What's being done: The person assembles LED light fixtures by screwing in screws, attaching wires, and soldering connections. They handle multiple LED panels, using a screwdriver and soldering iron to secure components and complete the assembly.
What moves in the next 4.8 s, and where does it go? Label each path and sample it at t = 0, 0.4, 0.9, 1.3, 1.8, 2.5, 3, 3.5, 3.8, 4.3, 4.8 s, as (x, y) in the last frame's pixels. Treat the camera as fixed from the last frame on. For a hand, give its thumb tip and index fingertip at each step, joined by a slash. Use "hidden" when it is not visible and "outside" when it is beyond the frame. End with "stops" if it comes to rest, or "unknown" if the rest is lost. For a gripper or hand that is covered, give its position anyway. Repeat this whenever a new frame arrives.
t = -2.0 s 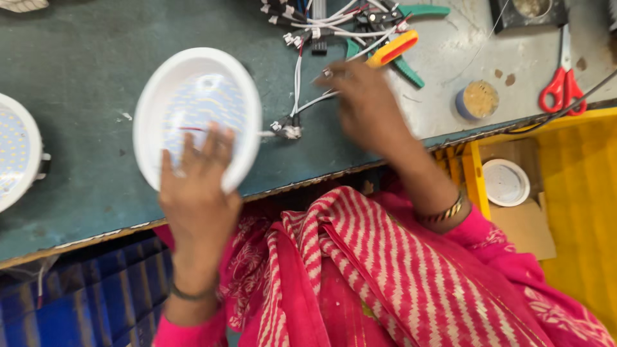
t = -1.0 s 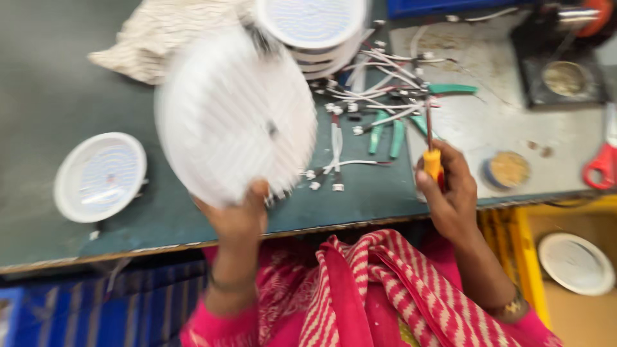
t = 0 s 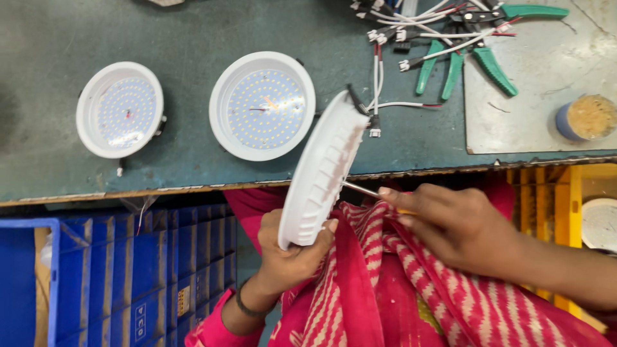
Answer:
round white LED panel: (321, 169) (316, 154) (260, 131) (285, 135) (307, 125) (315, 129) (318, 132) (396, 142) (392, 140) (387, 139) (370, 143)
yellow and red screwdriver: (400, 207) (408, 177) (487, 104) (545, 51) stops
short white connector wire: (403, 104) (403, 104) (403, 104) (398, 82) (343, 134) (347, 146) (354, 153) hidden hidden hidden hidden
left hand: (334, 225)/(331, 223) (330, 208)/(321, 204) (288, 169)/(272, 156) (304, 174)/(290, 157) (324, 168)/(321, 155) (331, 172)/(332, 160) (336, 175)/(334, 162) (383, 207)/(404, 186) (377, 205)/(398, 184) (370, 204)/(393, 181) (366, 202)/(382, 171)
right hand: (405, 223)/(384, 193) (408, 204)/(382, 172) (456, 104)/(448, 85) (427, 70)/(426, 58) (369, 127)/(369, 125) (357, 145)/(361, 138) (357, 146)/(358, 139) (438, 126)/(403, 111) (442, 127)/(402, 112) (435, 119)/(396, 106) (401, 146)/(379, 127)

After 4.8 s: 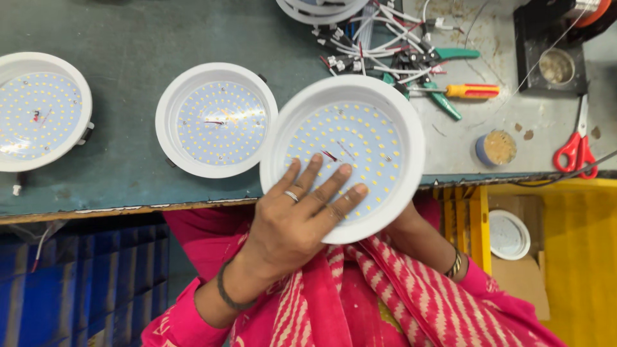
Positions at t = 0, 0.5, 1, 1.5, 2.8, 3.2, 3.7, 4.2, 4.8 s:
round white LED panel: (342, 159) (284, 129) (206, 115) stops
round white LED panel: outside outside outside outside outside outside (291, 142) (283, 168) (286, 166)
yellow and red screwdriver: (467, 92) (467, 92) (467, 92) (467, 92) (479, 83) (461, 73) (421, 150) (367, 197) (370, 193)
cream striped cloth: outside outside outside outside outside (139, 25) stops
left hand: (341, 216)/(360, 186) (294, 174)/(309, 147) (229, 6)/outside outside outside outside (270, 170)/(262, 148) (293, 211)/(292, 198) (296, 206)/(299, 197)
right hand: (366, 164)/(343, 145) (327, 154)/(327, 125) (348, 123)/(347, 118) (352, 119)/(354, 107) (452, 83)/(452, 59) (465, 80)/(463, 67) (415, 159)/(412, 133) (370, 215)/(355, 188) (359, 207)/(343, 181)

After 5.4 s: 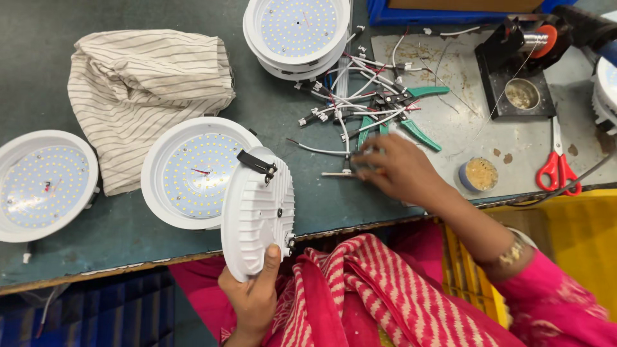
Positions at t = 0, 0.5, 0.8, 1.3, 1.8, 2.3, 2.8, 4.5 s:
round white LED panel: (258, 214) (264, 199) (279, 186) (282, 185) (288, 184) (293, 187) (328, 196) (194, 159)
yellow and red screwdriver: (364, 174) (377, 171) (377, 171) (377, 171) (377, 171) (377, 171) (377, 171) (364, 177)
short white connector wire: (323, 150) (330, 105) (334, 179) (326, 188) (326, 191) (333, 192) hidden hidden
left hand: (272, 249)/(268, 235) (273, 233)/(272, 224) (284, 218)/(284, 208) (292, 220)/(296, 212) (299, 221)/(302, 216) (301, 223)/(302, 216) (328, 248)/(325, 218) unknown
right hand: (362, 175)/(357, 163) (320, 91)/(317, 83) (331, 179)/(330, 176) (318, 192)/(318, 190) (318, 193)/(323, 191) (327, 200)/(326, 190) (363, 212)/(355, 202) (359, 180)/(355, 160)

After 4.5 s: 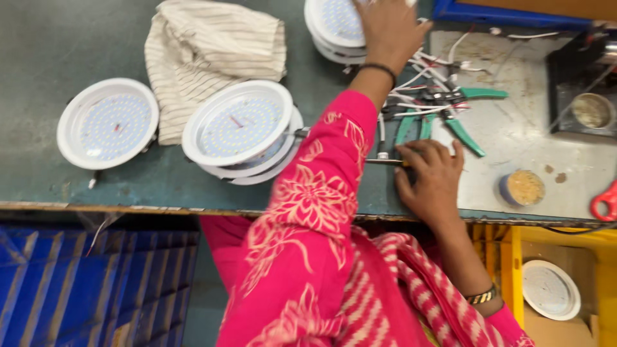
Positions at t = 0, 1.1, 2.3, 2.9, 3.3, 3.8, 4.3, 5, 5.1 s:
round white LED panel: hidden (330, 183) (313, 183) (307, 180) (305, 177) (331, 170) (334, 171) (342, 172) (346, 175)
yellow and red screwdriver: (405, 163) (383, 213) (388, 233) (371, 147) (346, 125) stops
short white connector wire: (382, 125) (382, 125) (382, 125) (382, 104) (389, 92) (368, 182) (365, 183) (369, 188) (368, 188)
right hand: (397, 171)/(397, 149) (387, 233)/(371, 205) (366, 237)/(343, 217) (375, 133)/(375, 122) (398, 73)/(396, 68) (366, 183)/(366, 179) (362, 185)/(366, 183) (375, 190)/(374, 185) (372, 194)/(371, 188)

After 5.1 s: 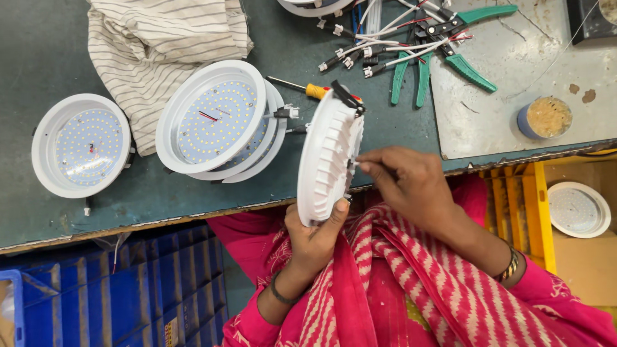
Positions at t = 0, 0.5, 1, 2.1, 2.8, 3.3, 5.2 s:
round white LED panel: (331, 156) (341, 159) (331, 165) (197, 103) stops
round white LED panel: outside outside outside outside (321, 161) (313, 166) (315, 155)
yellow and red screwdriver: (321, 93) (321, 93) (321, 93) (366, 106) (457, 165) (392, 192) (407, 106)
left hand: (344, 202)/(343, 198) (351, 205)/(347, 209) (344, 210)/(340, 207) outside (329, 205)/(325, 190) (331, 212)/(329, 200) (335, 195)/(332, 186)
right hand: (364, 169)/(363, 162) (369, 173)/(372, 170) (361, 172)/(363, 167) (366, 112)/(364, 93) (455, 180)/(446, 138) (404, 213)/(388, 182) outside

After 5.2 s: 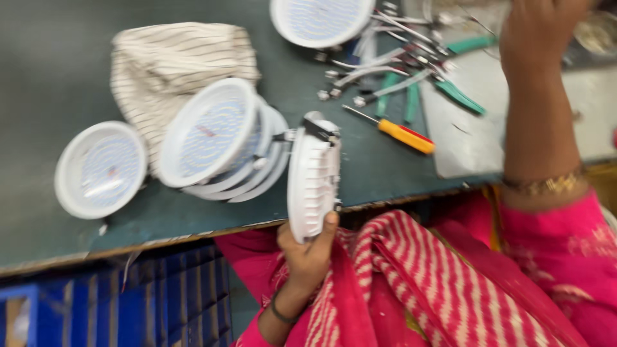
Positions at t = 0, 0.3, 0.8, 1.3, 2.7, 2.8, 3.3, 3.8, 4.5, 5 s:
round white LED panel: (314, 178) (294, 181) (312, 168) (319, 171) (384, 217) (378, 217) (350, 136) (364, 123) stops
round white LED panel: (321, 12) (321, 12) (321, 12) (321, 12) (321, 12) (321, 12) (321, 12) outside (307, 137) (326, 165)
yellow and red screwdriver: (399, 133) (399, 133) (399, 133) (399, 133) (399, 133) (399, 133) (424, 119) (473, 114) (434, 184) (418, 190)
short white connector wire: hidden (347, 170) (355, 172) (352, 173) (375, 206) (369, 206) (381, 189) (388, 170) stops
left hand: (332, 214)/(330, 207) (323, 200)/(327, 195) (328, 205)/(327, 194) (331, 213)/(325, 198) (381, 271)/(400, 240) (372, 261)/(393, 233) (351, 187)/(367, 147) (363, 18)/outside (319, 189)/(277, 151) (344, 214)/(337, 201)
right hand: outside (360, 170)/(354, 162) (350, 174)/(351, 169) (345, 181)/(351, 175) (403, 209)/(395, 190) (401, 202)/(399, 184) (430, 134)/(438, 101) (483, 119)/(493, 90) (440, 196)/(433, 165) (423, 209)/(406, 180)

